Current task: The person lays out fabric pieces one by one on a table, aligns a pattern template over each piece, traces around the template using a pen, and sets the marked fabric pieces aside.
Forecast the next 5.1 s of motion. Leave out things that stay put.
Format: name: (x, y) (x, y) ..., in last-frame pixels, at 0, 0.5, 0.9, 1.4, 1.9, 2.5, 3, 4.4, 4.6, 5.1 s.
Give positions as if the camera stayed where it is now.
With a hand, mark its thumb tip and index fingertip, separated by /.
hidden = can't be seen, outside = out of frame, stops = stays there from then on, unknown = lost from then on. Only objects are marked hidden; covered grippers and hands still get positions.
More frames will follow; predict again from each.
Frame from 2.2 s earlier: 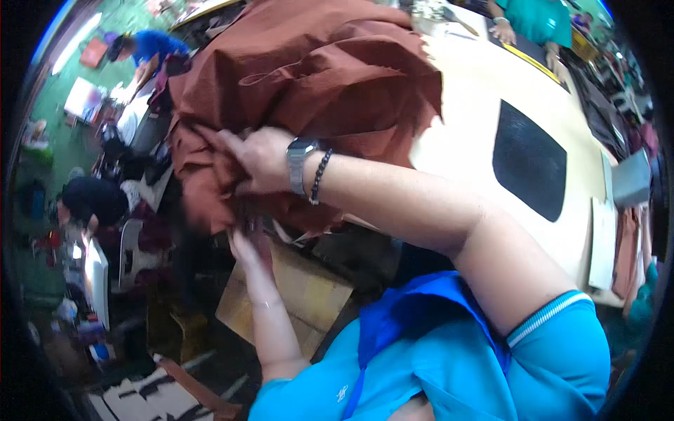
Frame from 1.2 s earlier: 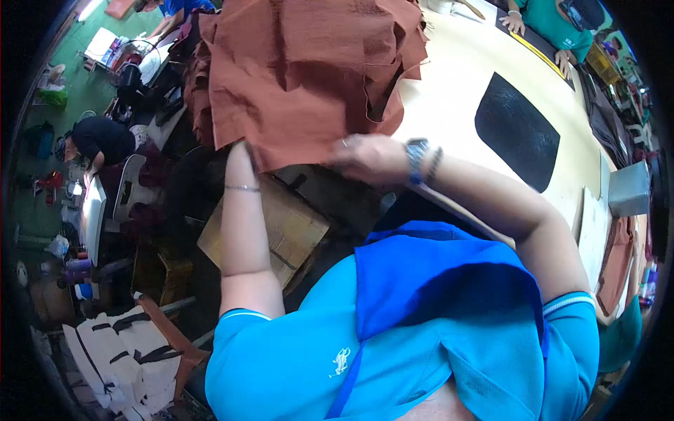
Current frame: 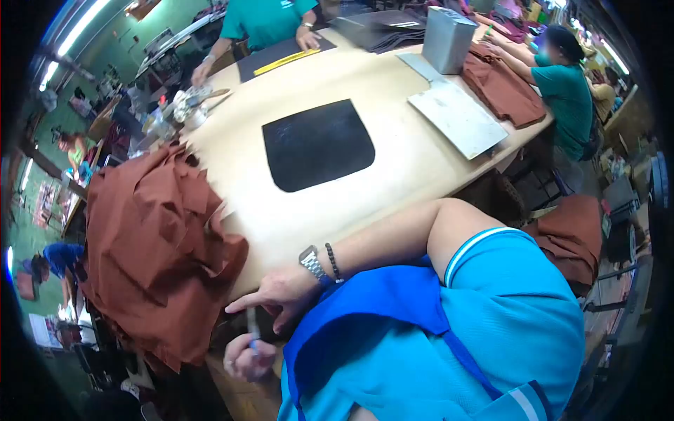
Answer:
blue ballpoint pen: (253, 328) (420, 179) (389, 166) (490, 116) (496, 108) (488, 124) (480, 138) (357, 170) (384, 141) (478, 65)
grey folding pattern template: (455, 116) (455, 116) (455, 116) (452, 116) (457, 114) (474, 71) (461, 94) (463, 86) stops
rust-brown bag-shaped fabric piece: hidden hidden hidden hidden hidden (143, 253) (137, 241) (321, 151) (323, 153) (346, 127)
left hand: (256, 339)/(253, 348) (317, 206)/(290, 188) (331, 212)/(299, 191) (324, 212)/(300, 192) (325, 211)/(300, 190) (316, 212)/(296, 191) (171, 243)/(161, 254) (333, 188)/(323, 187) (317, 197)/(315, 188) (209, 157)/(203, 157)
right hand: (280, 325)/(240, 315) (405, 184)/(402, 167) (375, 175)/(373, 156) (477, 115)/(487, 108) (485, 111)/(494, 98) (514, 92)/(516, 90) (469, 125)/(470, 110) (356, 175)/(343, 164) (380, 135)/(370, 132) (434, 41)/(428, 35)

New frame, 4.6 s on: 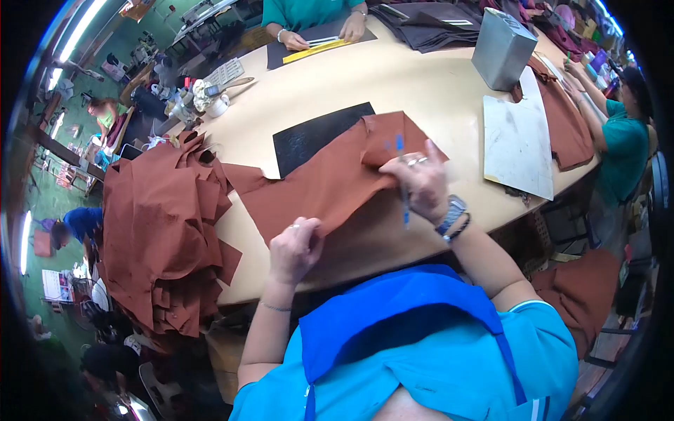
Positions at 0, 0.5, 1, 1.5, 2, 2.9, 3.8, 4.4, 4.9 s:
blue ballpoint pen: (403, 181) (539, 146) outside (435, 188) (448, 207) (445, 207) (547, 178) (551, 178) (557, 177)
grey folding pattern template: (518, 142) (518, 142) (518, 142) (518, 142) (518, 142) (518, 142) (516, 140) (514, 140) (463, 126)
rust-brown bag-shaped fabric piece: (332, 184) (335, 205) (268, 22) (352, 160) (366, 194) (345, 193) (347, 202) stops
left hand: (318, 232)/(316, 225) (190, 213)/(186, 210) (157, 44)/(160, 40) (287, 233)/(287, 228) (270, 195)/(265, 193) (271, 214)/(239, 196) (234, 222)/(218, 212) (273, 248)/(254, 229) (255, 207)/(256, 198)
right hand: (400, 173)/(388, 168) (485, 88)/(477, 79) outside (426, 184)/(422, 181) (430, 211)/(433, 197) (431, 209)/(432, 198) (533, 172)/(550, 161) (548, 159)/(547, 156) (527, 133)/(527, 117)

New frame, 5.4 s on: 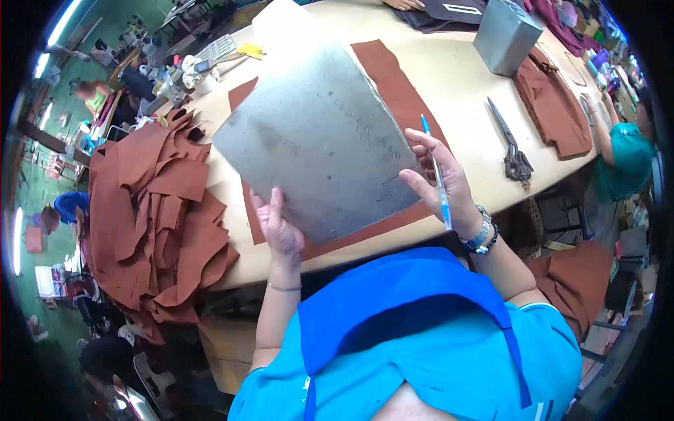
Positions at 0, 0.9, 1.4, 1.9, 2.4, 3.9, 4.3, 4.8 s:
blue ballpoint pen: (436, 172) (465, 113) (479, 130) (492, 147) (451, 143) (459, 144) (468, 141) (404, 115)
grey folding pattern template: (316, 142) (443, 195) (420, 216) (366, 170) (344, 175) (343, 177) (341, 175) (343, 170)
left hand: (279, 189)/(260, 171) (358, 275)/(360, 235) (386, 148)/(408, 101) (240, 169)/(239, 164) (261, 203)/(250, 196) (255, 203)/(244, 190) (257, 194)/(243, 182) (322, 142)/(315, 122)
right hand: (404, 175)/(406, 138) (453, 162)/(459, 148) (419, 148)/(426, 135) (456, 116)/(458, 115) (433, 142)/(441, 128) (441, 144)/(442, 129) (451, 129)/(448, 125) (383, 115)/(379, 110)

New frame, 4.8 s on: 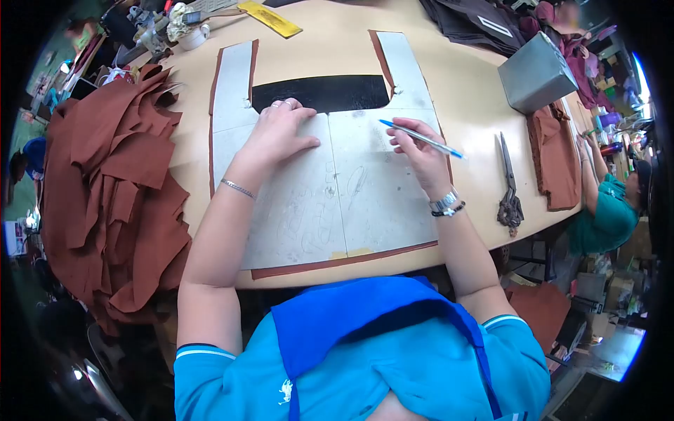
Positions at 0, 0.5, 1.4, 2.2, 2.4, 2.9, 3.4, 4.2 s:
blue ballpoint pen: (421, 138) (362, 113) (285, 87) (329, 75) (431, 87) (429, 94) (456, 117) (518, 208)
grey folding pattern template: (335, 184) (336, 192) (340, 188) (333, 186) (336, 182) (330, 182) (332, 182) (376, 182)
rust-brown bag-shaped fabric piece: (342, 262) (342, 262) (342, 262) (342, 262) (342, 262) (342, 262) (342, 262) (228, 126)
left hand: (314, 141)/(310, 114) (312, 143)/(307, 120) (285, 166)/(266, 133) (285, 166)/(269, 130) (287, 167)/(270, 129) (288, 167)/(271, 129) (288, 168)/(271, 129) (249, 180)/(220, 155)
right hand: (397, 132)/(393, 122) (338, 115)/(342, 117) (262, 99)/(264, 99) (298, 80)/(297, 76) (400, 82)/(401, 83) (405, 93)/(408, 96) (433, 102)/(432, 103) (497, 175)/(505, 161)

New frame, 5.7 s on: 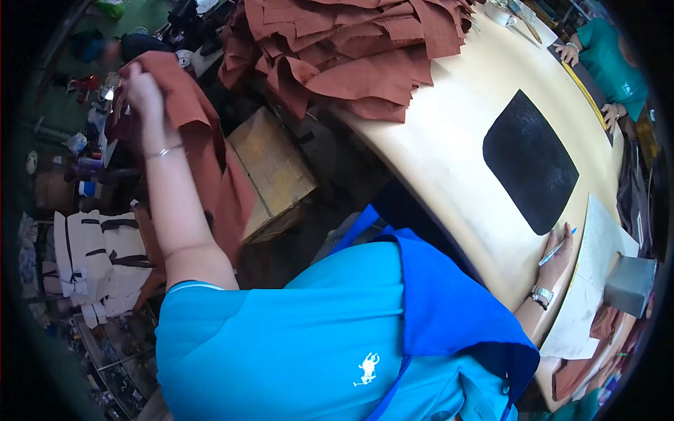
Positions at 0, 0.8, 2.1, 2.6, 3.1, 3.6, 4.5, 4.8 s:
blue ballpoint pen: (557, 247) (557, 249) (554, 246) (538, 252) (569, 301) (615, 343) (561, 274) (564, 296)
rust-brown bag-shaped fabric piece: (200, 153) (253, 182) (320, 168) stops
rust-brown bag-shaped fabric piece: hidden hidden (588, 154) (610, 214) (608, 240) (599, 245) (568, 204) (539, 214)
left hand: (141, 74)/(141, 67) (198, 190)/(183, 193) (559, 231)/(564, 224) (510, 213)/(526, 216) (520, 211)/(531, 215) (508, 116)/(515, 105) (455, 155)/(474, 157) (469, 185)/(469, 175)
right hand: (555, 232)/(567, 223) (555, 234)/(566, 225) (547, 226)/(563, 216) (536, 243)/(543, 224) (558, 277)/(571, 277) (632, 283)/(637, 275) (563, 264)/(566, 257) (568, 281)/(575, 277)

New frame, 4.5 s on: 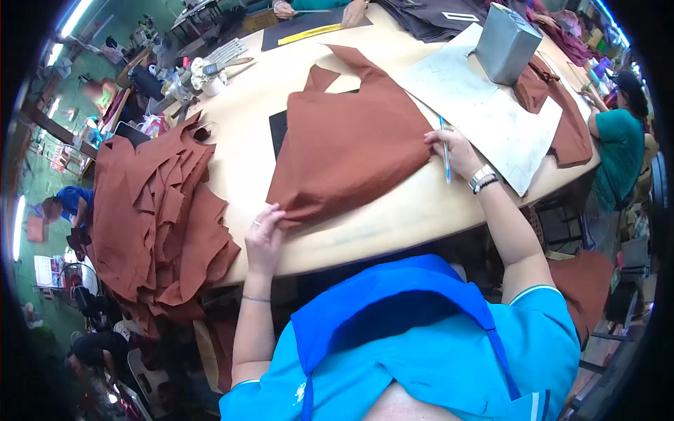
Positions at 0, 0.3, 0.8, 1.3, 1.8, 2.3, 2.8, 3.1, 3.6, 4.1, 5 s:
blue ballpoint pen: (444, 149) (465, 155) (450, 147) (449, 170) (535, 169) (562, 115) (544, 123) (531, 130) (502, 143) (480, 198) (454, 158)
grey folding pattern template: (484, 111) (484, 111) (484, 111) (484, 111) (484, 114) (488, 89) (477, 62) (379, 62) (310, 135) (172, 180) (349, 178)
rust-brown bag-shaped fabric piece: (348, 147) (357, 173) (362, 169) (350, 170) (349, 172) (343, 185) stops
left hand: (276, 227)/(282, 214) (294, 237)/(290, 230) (287, 128)/(281, 132) (276, 199)/(259, 179) (362, 257)/(356, 215) unknown
right hand: (436, 144)/(429, 139) (452, 146)/(452, 136) (437, 143)/(444, 142) (434, 172)/(449, 168) (527, 161)/(537, 160) (548, 99)/(548, 89) unknown

